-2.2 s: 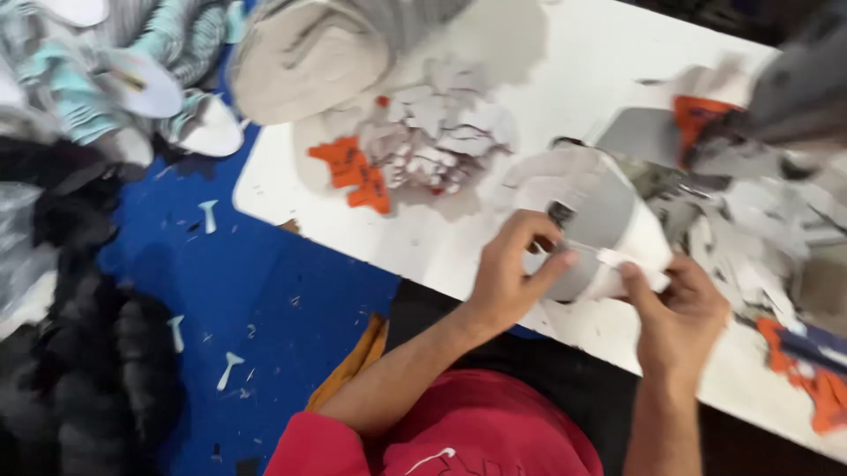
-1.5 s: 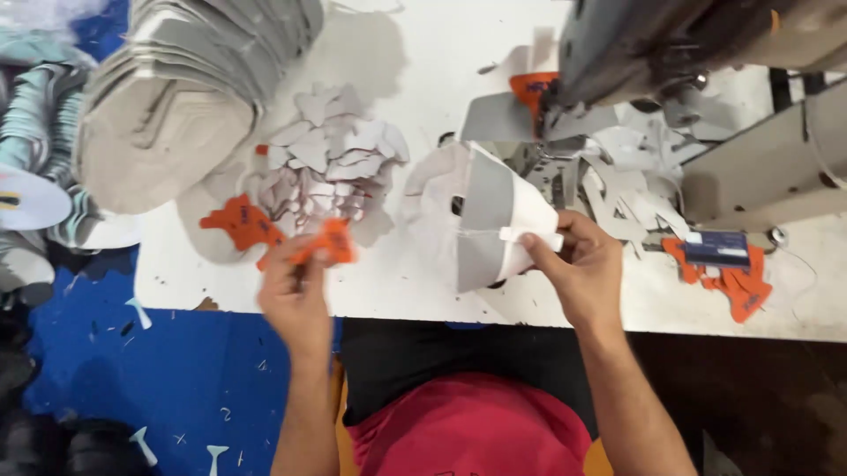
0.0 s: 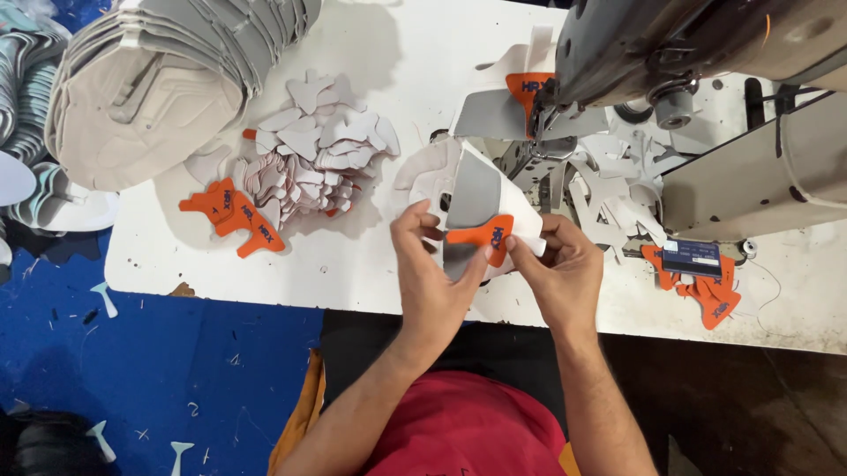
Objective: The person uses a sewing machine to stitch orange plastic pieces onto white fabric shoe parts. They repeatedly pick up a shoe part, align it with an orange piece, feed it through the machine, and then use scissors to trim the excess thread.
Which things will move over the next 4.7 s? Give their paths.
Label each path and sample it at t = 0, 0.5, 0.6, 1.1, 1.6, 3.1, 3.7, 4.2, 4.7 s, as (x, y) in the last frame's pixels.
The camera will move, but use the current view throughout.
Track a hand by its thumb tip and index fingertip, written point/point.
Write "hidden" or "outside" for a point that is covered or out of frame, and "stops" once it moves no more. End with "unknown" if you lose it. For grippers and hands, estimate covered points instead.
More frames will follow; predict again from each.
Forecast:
grey and white shoe upper with orange patch: (516, 108) (516, 108) (516, 108) (516, 108) (516, 108) hidden (544, 18) (523, 25) (525, 28)
grey and white shoe upper: (470, 209) (471, 259) (508, 287) (565, 273) (546, 184) (555, 149) (527, 149) (514, 151) (515, 154)
orange HRX plastic piece: (487, 237) (484, 309) (524, 349) (555, 272) (539, 168) (537, 120) (533, 110) (520, 111) (522, 112)
left hand: (485, 244)/(443, 206) (483, 311)/(465, 268) (514, 347)/(503, 297) (543, 291)/(536, 239) (533, 181)/(513, 126) (514, 114)/(555, 83) (509, 119)/(531, 70) (501, 125)/(499, 77) (504, 124)/(504, 75)
right hand: (510, 239)/(519, 225) (524, 290)/(555, 239) (561, 340)/(545, 296) (604, 319)/(567, 259) (591, 213)/(551, 167) (552, 197)/(553, 145) (584, 169)/(572, 143) (596, 159)/(575, 133) (600, 159)/(576, 135)

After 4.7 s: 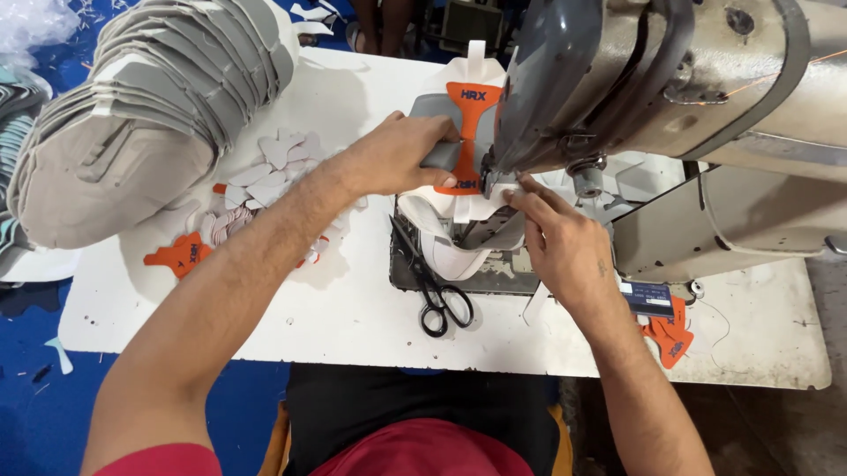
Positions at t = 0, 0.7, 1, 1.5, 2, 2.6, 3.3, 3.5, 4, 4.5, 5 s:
grey and white shoe upper with orange patch: (461, 106) (417, 178) (420, 179) (411, 176) (407, 182) (399, 185) (384, 180) outside hidden hidden hidden
grey and white shoe upper: (463, 209) (478, 212) (478, 209) (473, 205) (484, 215) (484, 215) (484, 215) (484, 215) (474, 209) (468, 214) (468, 216)
orange HRX plastic piece: (463, 175) (471, 213) (471, 209) (464, 197) (477, 200) (477, 200) (477, 200) (477, 200) (469, 186) (458, 173) (459, 171)
black scissors: (431, 283) (431, 283) (431, 283) (431, 283) (430, 314) (438, 279) (442, 270) (429, 291) stops
left hand: (451, 184)/(448, 142) (477, 238)/(453, 210) (477, 228)/(452, 210) (468, 214)/(449, 201) (431, 250)/(409, 221) (393, 214)/(382, 204) (360, 219)/(354, 212) (413, 197)/(375, 149) (473, 204)/(473, 193) (463, 182)/(468, 170) (462, 183)/(469, 174)
right hand: (531, 215)/(509, 195) (542, 165)/(538, 156) (520, 155)/(517, 139) (552, 246)/(555, 239) (442, 327)/(445, 298) (425, 300)/(437, 283) (429, 298)/(437, 292) (430, 324)/(442, 288) (486, 268)/(487, 238) (503, 254)/(489, 217) (503, 254)/(488, 217)

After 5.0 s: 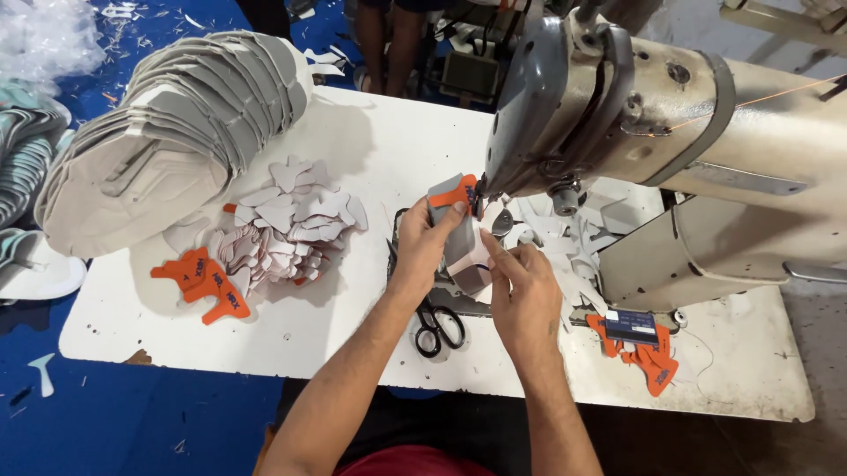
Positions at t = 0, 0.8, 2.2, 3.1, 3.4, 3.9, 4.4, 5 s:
grey and white shoe upper: (466, 235) (468, 235) (479, 229) (464, 182) stops
grey and white shoe upper: hidden hidden hidden hidden hidden (145, 211) (334, 261) (445, 275)
orange HRX plastic piece: (458, 194) (459, 193) (479, 223) (470, 169) (476, 172) stops
left hand: (461, 203)/(467, 195) (435, 198)/(439, 175) (480, 274)/(482, 243) (450, 206)/(453, 198) (449, 212)/(459, 192) (105, 261)/(83, 270) (256, 282)/(229, 258) (467, 297)/(460, 270)
right hand: (496, 266)/(483, 231) (501, 264)/(487, 230) (533, 214)/(508, 203) (742, 272)/(802, 257) (687, 276)/(720, 270) (555, 307)/(548, 304) (481, 345)/(463, 333) (510, 305)/(493, 293)

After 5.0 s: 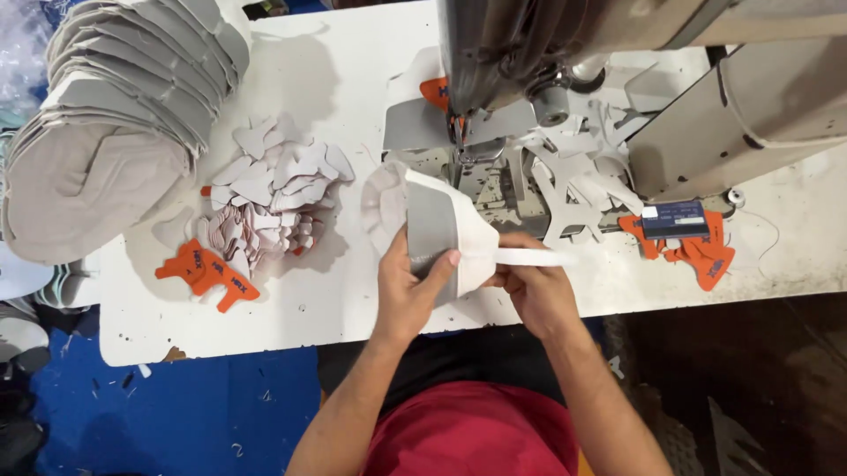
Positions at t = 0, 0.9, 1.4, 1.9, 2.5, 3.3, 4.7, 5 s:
grey and white shoe upper: (430, 231) (419, 215) (416, 214) (421, 217) (418, 224) (416, 220) (399, 238) (434, 306)
orange HRX plastic piece: (237, 288) (237, 288) (237, 288) (237, 288) (223, 286) (417, 261) (407, 272) (443, 349)
left hand: (455, 254)/(443, 223) (440, 249)/(425, 257) (439, 248)/(423, 257) (443, 251)/(417, 267) (241, 284)/(221, 289) (418, 260)/(415, 243) (408, 275)/(401, 265) (434, 364)/(422, 324)
right hand: (513, 249)/(493, 238) (474, 250)/(470, 231) (482, 249)/(470, 236) (469, 252)/(477, 244) (465, 242)/(475, 236) (461, 243)/(466, 232) (456, 275)/(457, 262) (479, 316)/(461, 285)

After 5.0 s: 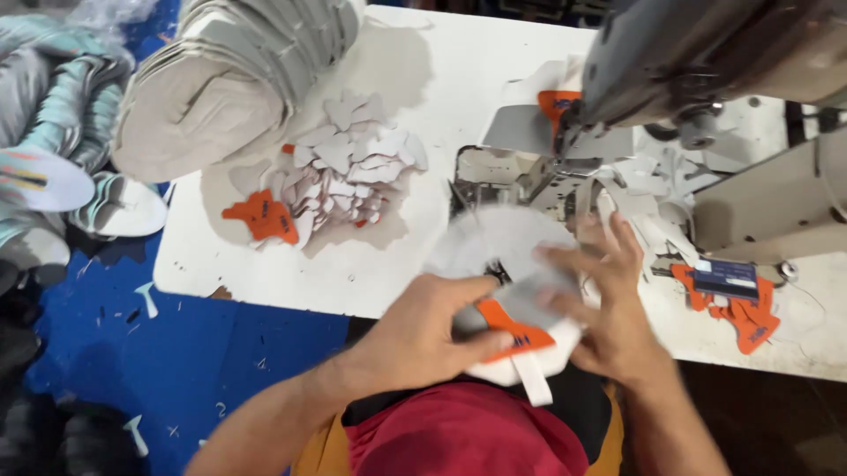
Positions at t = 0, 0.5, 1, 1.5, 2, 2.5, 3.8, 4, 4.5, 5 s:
grey and white shoe upper: (543, 124) (543, 124) (543, 124) (543, 124) (543, 124) (543, 124) (528, 44) (528, 42) (516, 51) (459, 131)
grey and white shoe upper: (510, 291) (559, 235) (554, 201) (558, 189) (548, 185) (538, 175) (512, 165) (510, 161) (511, 167) (521, 169)
orange HRX plastic piece: (557, 107) (557, 107) (557, 107) (557, 107) (557, 107) hidden (547, 42) (549, 39) (527, 52) (450, 137)
orange HRX plastic piece: (513, 333) (544, 231) (539, 195) (543, 180) (536, 176) (538, 157) (513, 131) (514, 127) (508, 135) (522, 165)
left hand: (503, 346)/(492, 306) (536, 243)/(527, 194) (535, 206)/(517, 158) (537, 189)/(519, 145) (526, 181)/(513, 133) (525, 157)/(529, 101) (502, 140)/(505, 94) (503, 139)/(506, 93) (504, 144)/(497, 94) (526, 181)/(497, 168)
right hand: (549, 309)/(549, 274) (589, 274)/(564, 222) (607, 223)/(549, 175) (619, 207)/(558, 162) (601, 215)/(573, 179) (594, 211)/(572, 175) (585, 175)/(565, 149) (586, 173)/(564, 147) (594, 164)/(587, 131) (575, 103)/(575, 88)

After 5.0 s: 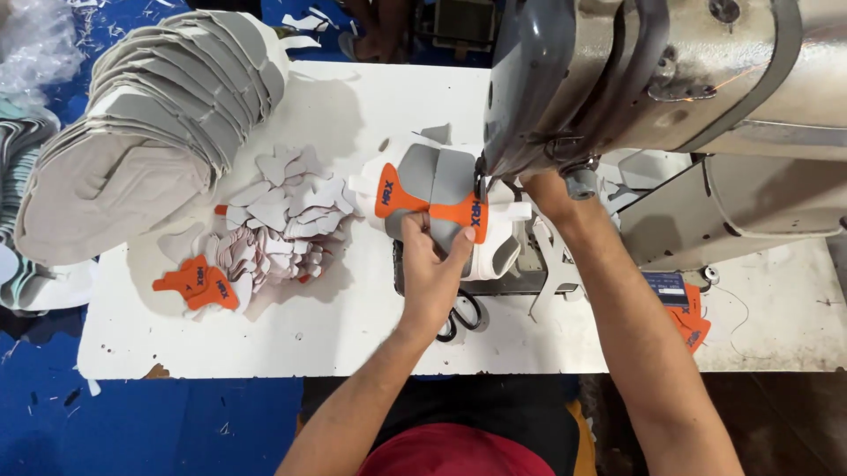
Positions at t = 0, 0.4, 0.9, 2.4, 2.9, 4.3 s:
grey and white shoe upper: (402, 189) (396, 179) (403, 199) (397, 208) (417, 21) hidden
orange HRX plastic piece: (394, 194) (389, 185) (400, 209) (395, 213) (429, 16) hidden
orange HRX plastic piece: (466, 214) (461, 194) (474, 200) (474, 200) (467, 194) (452, 177)
black scissors: (453, 304) (453, 304) (432, 308) (440, 271) (448, 300) (448, 300)
left hand: (471, 230)/(445, 217) (466, 210)/(439, 202) (410, 227)/(404, 222) (385, 215)/(370, 207) (445, 196)/(453, 202) (414, 194)/(411, 183)
right hand: (513, 152)/(511, 140) (529, 162)/(527, 155) (455, 328)/(457, 290) (424, 302)/(438, 290) (491, 293)/(495, 265) (508, 239)/(496, 211)

